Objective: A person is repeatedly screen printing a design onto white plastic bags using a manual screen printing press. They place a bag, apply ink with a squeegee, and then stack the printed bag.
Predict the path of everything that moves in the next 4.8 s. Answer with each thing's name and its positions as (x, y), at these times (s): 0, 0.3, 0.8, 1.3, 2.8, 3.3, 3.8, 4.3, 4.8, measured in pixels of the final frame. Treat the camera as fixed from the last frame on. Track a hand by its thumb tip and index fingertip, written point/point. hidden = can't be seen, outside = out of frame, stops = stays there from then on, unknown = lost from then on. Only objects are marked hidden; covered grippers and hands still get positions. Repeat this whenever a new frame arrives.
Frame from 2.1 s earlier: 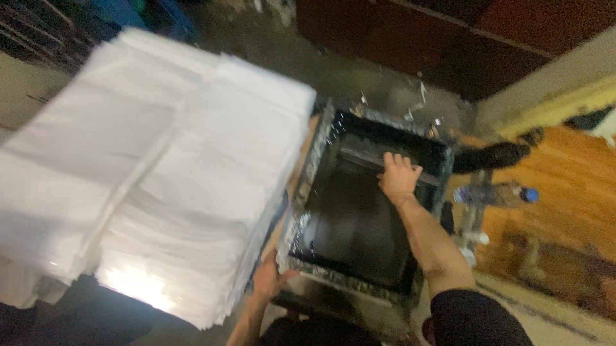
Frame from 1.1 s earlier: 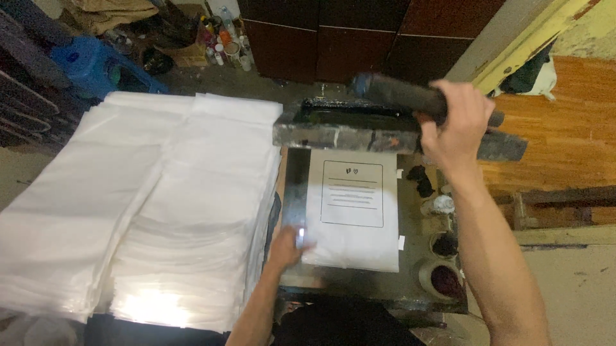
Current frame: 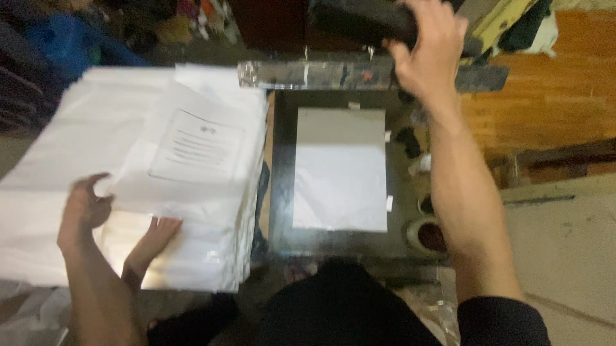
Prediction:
black squeegee: (390, 24) (372, 94) (343, 113) (346, 177) (371, 94) outside outside (365, 112) (343, 194)
hinged screen printing frame: (373, 74) (350, 106) (334, 140) (332, 137) (341, 96) (373, 26) (371, 36) (339, 114) (334, 140)
white plastic bag: (195, 154) (172, 168) (172, 168) hidden hidden hidden hidden hidden hidden
white plastic bag: (341, 170) (341, 170) (341, 170) (341, 170) (341, 170) (340, 158) (269, 156) (165, 166) (164, 164)
left hand: (115, 193)/(110, 176) (230, 196)/(224, 186) (294, 215)/(275, 204) (293, 215)/(277, 206) (286, 168)/(280, 161) (305, 205)/(298, 203) (196, 167)/(197, 157) (153, 193)/(132, 182) (282, 213)/(267, 210)
right hand: (391, 42)/(404, 8) (379, 104)/(390, 80) (338, 127)/(340, 111) (339, 183)/(339, 164) (368, 106)/(382, 89) outside outside (361, 122)/(372, 103) (339, 204)/(339, 180)

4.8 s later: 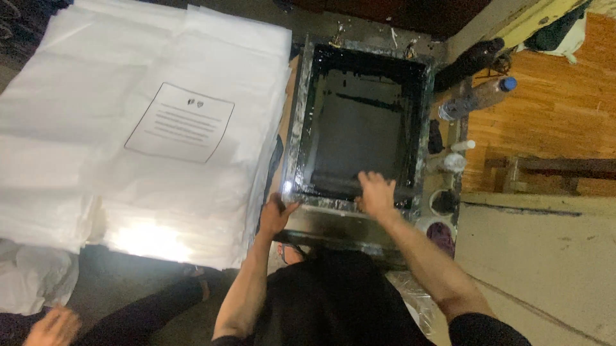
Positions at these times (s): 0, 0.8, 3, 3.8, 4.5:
black squeegee: (364, 187) (376, 182) outside outside outside
hinged screen printing frame: (363, 130) (364, 125) outside (409, 6) (415, 4)
left hand: (300, 200)/(281, 193) (296, 195)/(286, 197) (184, 138)/(177, 125) (193, 177)/(186, 162) (196, 155)/(187, 152)
right hand: (358, 197)/(361, 173) (367, 189)/(375, 172) outside outside outside

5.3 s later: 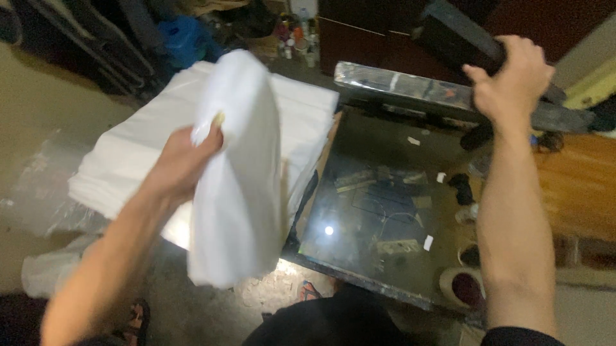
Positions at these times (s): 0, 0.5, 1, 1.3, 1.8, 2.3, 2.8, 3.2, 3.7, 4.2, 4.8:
black squeegee: (481, 53) (487, 50) (505, 48) (516, 46) (481, 36) (482, 39) (480, 38) (483, 36) (485, 37) (481, 44) (482, 42)
hinged screen printing frame: (452, 99) (457, 97) (455, 88) (453, 83) stops
bundle of white plastic bags: (236, 168) (380, 187) (383, 188) (379, 200) (388, 194) (387, 194) (386, 193) (386, 193) (389, 195) (388, 196) (392, 189)
left hand: (224, 126)/(219, 141) (374, 144)/(371, 152) (365, 227)/(366, 244) (361, 238)/(361, 252) (363, 205)/(335, 202) (369, 150)/(351, 142) (365, 147)/(356, 151) (362, 147)/(353, 149) (359, 147)/(358, 143) (367, 145)/(360, 150) (371, 143)/(358, 131)

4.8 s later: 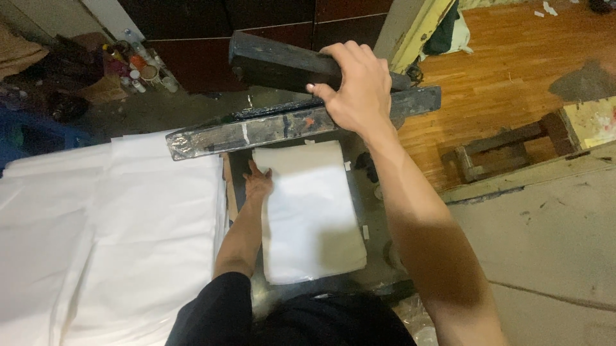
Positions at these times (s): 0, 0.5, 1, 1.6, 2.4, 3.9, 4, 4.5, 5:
black squeegee: (313, 69) (305, 72) (317, 164) (325, 235) (314, 192) (341, 180) (340, 147) (329, 69) (338, 155)
hinged screen printing frame: (306, 121) (307, 127) (304, 163) (302, 187) (298, 184) (300, 178) (307, 166) (316, 123) (309, 174)
bundle of white plastic bags: (310, 211) (306, 210) (307, 217) (296, 263) stops
white plastic bag: hidden hidden hidden hidden hidden (301, 250) (301, 250) (297, 209) (181, 244)
left hand: (269, 169)/(249, 161) (273, 262)/(261, 259) (281, 260)/(266, 256) (284, 274)/(255, 258) (277, 280)/(260, 266) (247, 236)/(234, 227) (271, 228)/(262, 216) (258, 248)/(251, 242) (117, 294)/(89, 279)

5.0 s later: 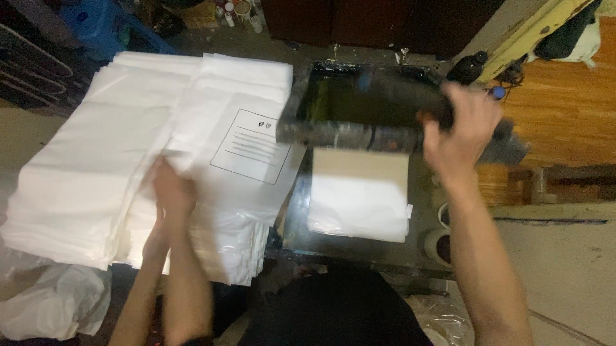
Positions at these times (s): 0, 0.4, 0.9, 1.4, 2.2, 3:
black squeegee: (428, 101) (377, 164) (370, 129) (365, 193) (373, 189) hidden
hinged screen printing frame: (390, 113) (359, 148) (358, 146) (355, 142) (358, 140) hidden
white plastic bag: (241, 159) (194, 173) hidden hidden hidden hidden
white plastic bag: (359, 187) hidden hidden hidden hidden (360, 160)
left hand: (183, 180)/(165, 159) (311, 221)/(300, 209) (308, 215)/(296, 203) (309, 219)/(289, 214) (309, 214)/(286, 207) (307, 195)/(308, 190)
right hand: (427, 114)/(444, 89) (372, 171)/(371, 158) (366, 143)/(366, 119) (364, 206)/(364, 188) (367, 197)/(368, 181) unknown

